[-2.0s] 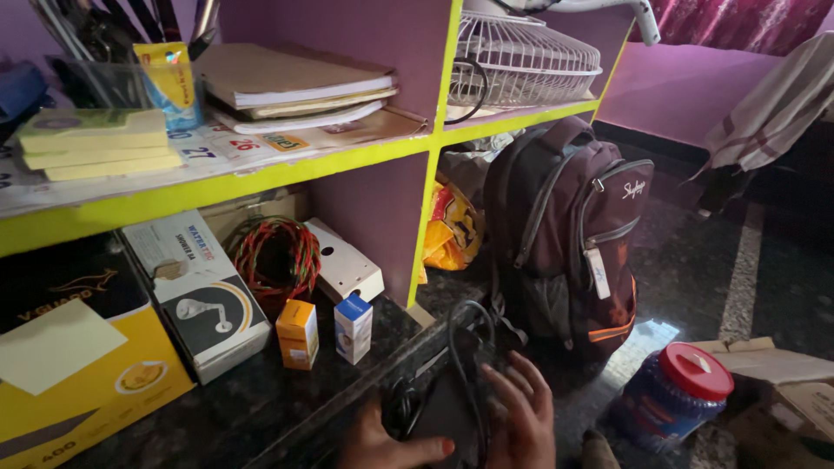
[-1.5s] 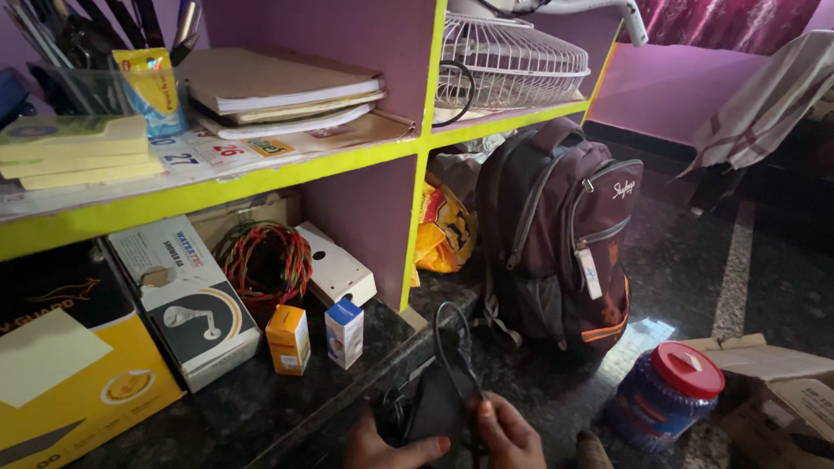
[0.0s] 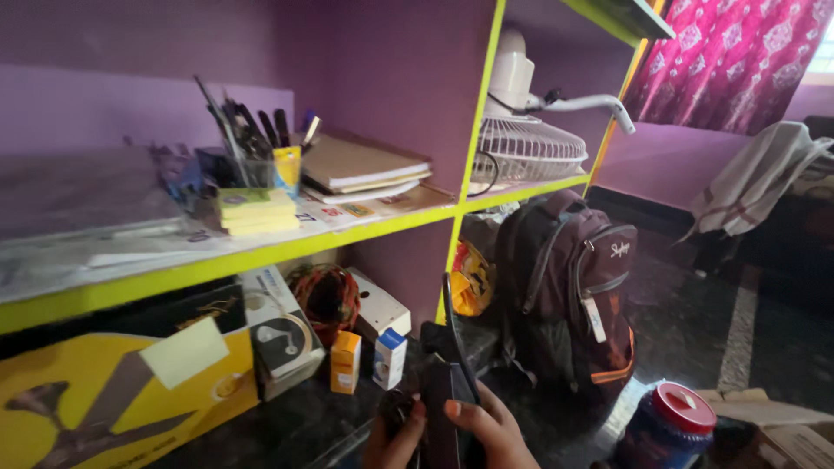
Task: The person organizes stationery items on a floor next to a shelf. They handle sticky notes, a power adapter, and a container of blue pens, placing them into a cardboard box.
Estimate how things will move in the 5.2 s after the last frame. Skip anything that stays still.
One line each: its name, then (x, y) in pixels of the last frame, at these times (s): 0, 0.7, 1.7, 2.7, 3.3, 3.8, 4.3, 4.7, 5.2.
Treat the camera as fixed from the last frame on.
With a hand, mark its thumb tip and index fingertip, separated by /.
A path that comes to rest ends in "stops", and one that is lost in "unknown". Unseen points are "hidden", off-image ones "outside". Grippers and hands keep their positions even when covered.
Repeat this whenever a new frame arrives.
black power adapter with cable: (443, 406) (205, 290) (82, 149) outside hidden hidden hidden hidden hidden
clear plastic jar of blue pens: (662, 440) (662, 440) (662, 440) (662, 440) (662, 440) (662, 440) (645, 443) (578, 467) outside
red jar lid: (684, 406) (684, 406) (684, 406) (684, 406) (684, 406) (684, 406) (659, 397) (593, 424) (514, 456)
left hand: (418, 409)/(413, 388) (192, 271)/(159, 242) (34, 117)/(48, 139) (177, 156)/(109, 139) (571, 366)/(527, 332) (555, 429)/(527, 394) outside/(488, 441) outside/(492, 450) outside/(487, 432)
right hand: (460, 399)/(454, 380) (224, 249)/(238, 219) (79, 124)/(129, 140) (222, 153)/(229, 168) (556, 340)/(545, 332) (649, 415)/(686, 410) (628, 413)/(657, 388) (564, 426)/(595, 402) (478, 463)/(495, 434)

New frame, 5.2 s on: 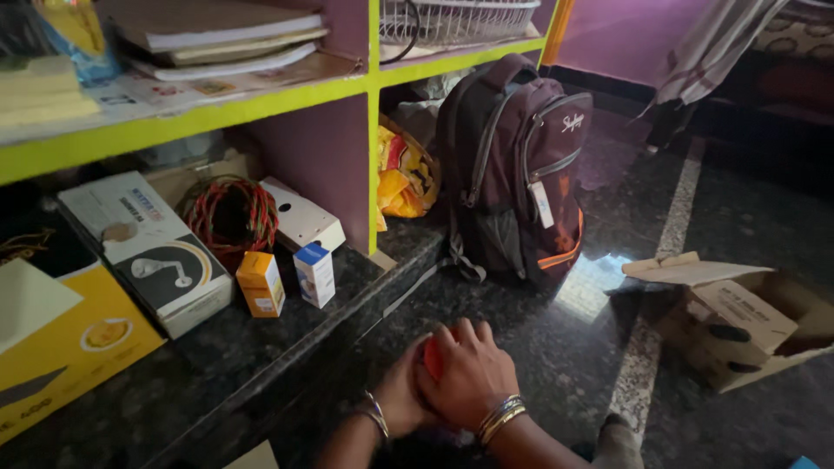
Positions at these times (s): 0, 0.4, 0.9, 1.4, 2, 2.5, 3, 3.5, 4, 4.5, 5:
clear plastic jar of blue pens: (440, 410) (454, 415) (448, 417) (455, 413) (455, 419) (449, 418) (447, 422) (446, 424) (439, 409) (428, 393) (428, 393)
red jar lid: (440, 358) (457, 346) (447, 374) (456, 372) (456, 373) (454, 372) (453, 376) (453, 378) (443, 362) (426, 355) (426, 355)
left hand: (454, 421)/(431, 330) (471, 419)/(439, 338) (442, 437)/(429, 343) (450, 437)/(435, 343) (452, 411)/(422, 334) (448, 371)/(455, 348) (449, 375)/(452, 349) (437, 365)/(432, 337) (426, 348)/(420, 317) (276, 337)/(280, 321) (7, 390)/outside
right hand: (416, 364)/(434, 333) (425, 359)/(452, 329) (439, 416)/(421, 333) (463, 348)/(478, 335) (462, 376)/(458, 342) (456, 352)/(460, 349) (462, 349)/(459, 353) (462, 343)/(463, 354) (457, 344)/(460, 342) (445, 312)/(447, 299) (109, 316)/(114, 291)

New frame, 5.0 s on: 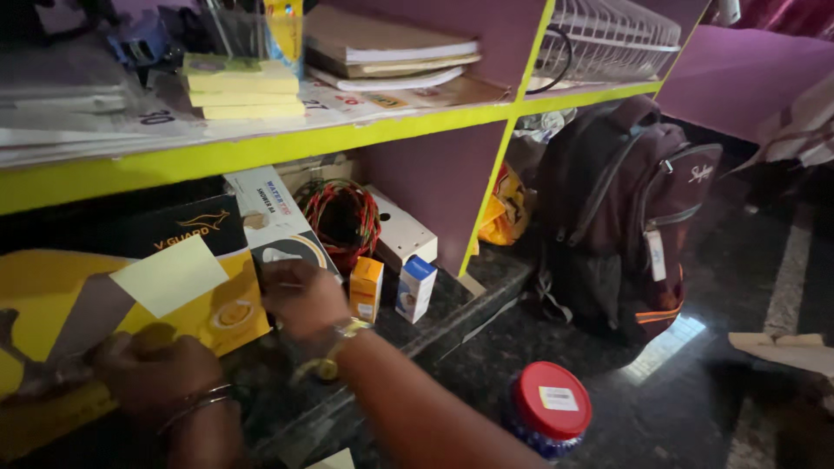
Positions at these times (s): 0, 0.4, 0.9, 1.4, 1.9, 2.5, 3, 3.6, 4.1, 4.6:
pale yellow sticky note: (169, 275) (169, 275) (169, 275) (169, 275) (169, 275) (169, 275) (162, 278) (162, 282) (168, 297) (398, 336)
left hand: (159, 348)/(148, 340) (166, 319)/(152, 321) (151, 323)/(157, 330) (247, 299)/(201, 316) (140, 329)/(146, 318) (195, 317)/(213, 292) (185, 293)/(197, 282) (147, 308)/(156, 299) (164, 319)/(158, 306) (402, 322)/(390, 315)
right hand: (262, 299)/(264, 276) (214, 290)/(245, 274) (217, 294)/(246, 285) (199, 298)/(221, 290) (211, 299)/(239, 290) (220, 312)/(248, 285) (207, 299)/(231, 286) (194, 274)/(212, 279) (202, 289)/(217, 296) (432, 318)/(434, 320)

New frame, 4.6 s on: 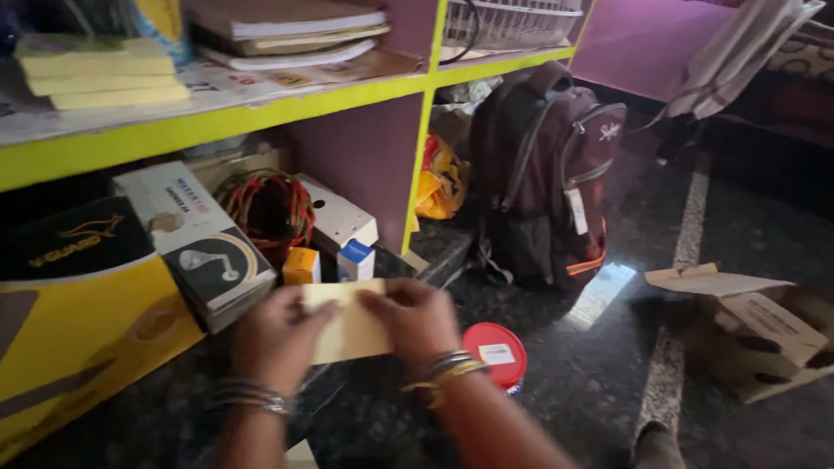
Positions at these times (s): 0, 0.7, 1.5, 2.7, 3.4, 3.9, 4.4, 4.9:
clear plastic jar of blue pens: (495, 388) (495, 388) (495, 388) (467, 375) (469, 381) (463, 368) (460, 360) (455, 360)
red jar lid: (493, 354) (493, 354) (493, 354) (441, 320) (437, 323) (432, 324) stops
pale yellow sticky note: (347, 320) (512, 359) (509, 365) (514, 401) (485, 394) (477, 377) (478, 361) (472, 363)
left hand: (335, 303)/(324, 298) (473, 345)/(460, 341) (484, 360)/(463, 350) (471, 362)/(404, 313) (473, 352)/(415, 325) (470, 344)/(412, 328) (473, 344)/(406, 331) (469, 343)/(406, 334)
right hand: (367, 295)/(370, 297) (506, 332)/(511, 333) (500, 335)/(505, 326) (510, 376)/(504, 374) (484, 370)/(489, 370) (480, 371)/(483, 351) (469, 370)/(492, 340) (467, 378)/(484, 337)

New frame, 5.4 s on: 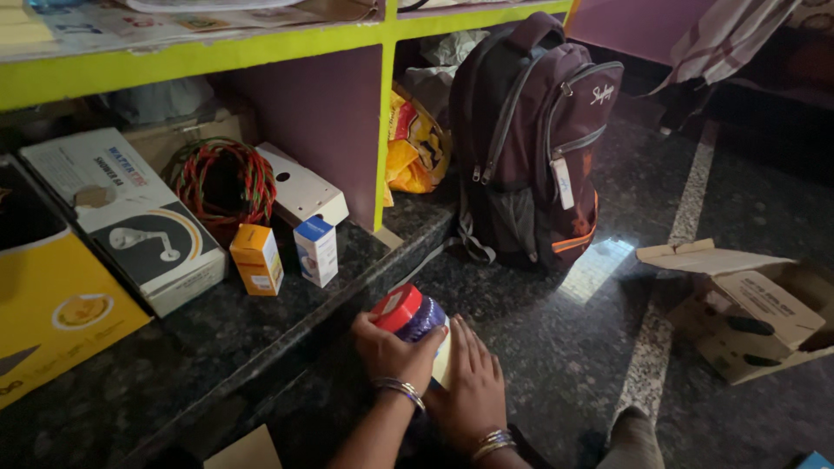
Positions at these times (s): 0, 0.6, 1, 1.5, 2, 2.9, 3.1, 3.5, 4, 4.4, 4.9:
clear plastic jar of blue pens: (425, 341) (423, 345) (420, 344) (420, 343) (426, 352) (448, 365) (444, 369) (442, 370) (458, 379) (464, 380) (468, 379)
red jar lid: (395, 307) (390, 309) (386, 309) (387, 311) (389, 311) (457, 321) (449, 328) (449, 330) (476, 324) (519, 362) (522, 369)
pale yellow sticky note: (442, 357) (440, 346) (438, 346) (438, 352) (448, 362) (439, 401) (442, 404) (442, 400) (448, 422) (451, 423) (457, 418)
left hand: (441, 326)/(370, 312) (437, 327)/(367, 317) (434, 324)/(363, 315) (434, 328)/(365, 319) (433, 326)/(365, 317) (466, 385)/(410, 284) (465, 390)/(400, 281) (464, 387)/(428, 298) (462, 414)/(445, 316) (454, 425)/(447, 317) (459, 411)/(458, 321)
right hand: (420, 377)/(457, 316) (431, 360)/(452, 320) (429, 368)/(450, 320) (424, 376)/(448, 314) (427, 412)/(480, 341) (476, 308)/(494, 280) (440, 337)/(457, 293) (461, 376)/(426, 291) (467, 341)/(453, 297) (520, 398)/(502, 328) (513, 385)/(503, 328)

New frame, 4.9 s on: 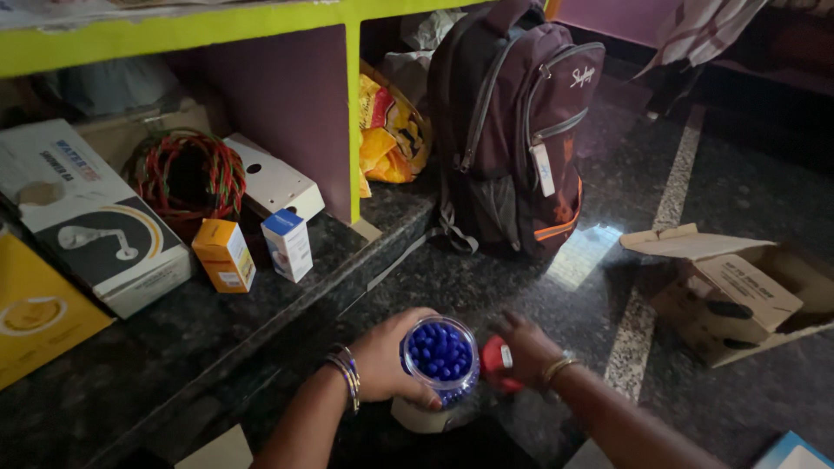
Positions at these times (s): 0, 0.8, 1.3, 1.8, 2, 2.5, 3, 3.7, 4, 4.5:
clear plastic jar of blue pens: (437, 375) (447, 390) (462, 386) (453, 381) (454, 379) (453, 363) (462, 376) (462, 376) (447, 373) (436, 370)
pale yellow sticky note: (424, 416) (441, 426) (442, 425) (442, 424) (442, 422) (444, 409) (448, 410) (448, 410) (436, 410) (424, 411)
bunch of blue pens: hidden hidden hidden hidden (461, 358) (470, 337) (466, 328) (409, 308) (408, 316) (400, 310)
left hand: (434, 406)/(434, 315) (469, 411)/(448, 308) (470, 414)/(456, 317) (466, 402)/(447, 309) (467, 400)/(442, 308) (463, 391)/(435, 287) (467, 329)/(456, 288) (418, 305)/(425, 305) stops
right hand: (495, 376)/(484, 320) (464, 380)/(446, 361) (463, 387)/(468, 380) (456, 373)/(454, 372) (466, 362)/(450, 355) (501, 324)/(487, 310) (486, 317)/(469, 302) (464, 309)/(459, 271) (447, 396)/(419, 288) (438, 404)/(431, 274)

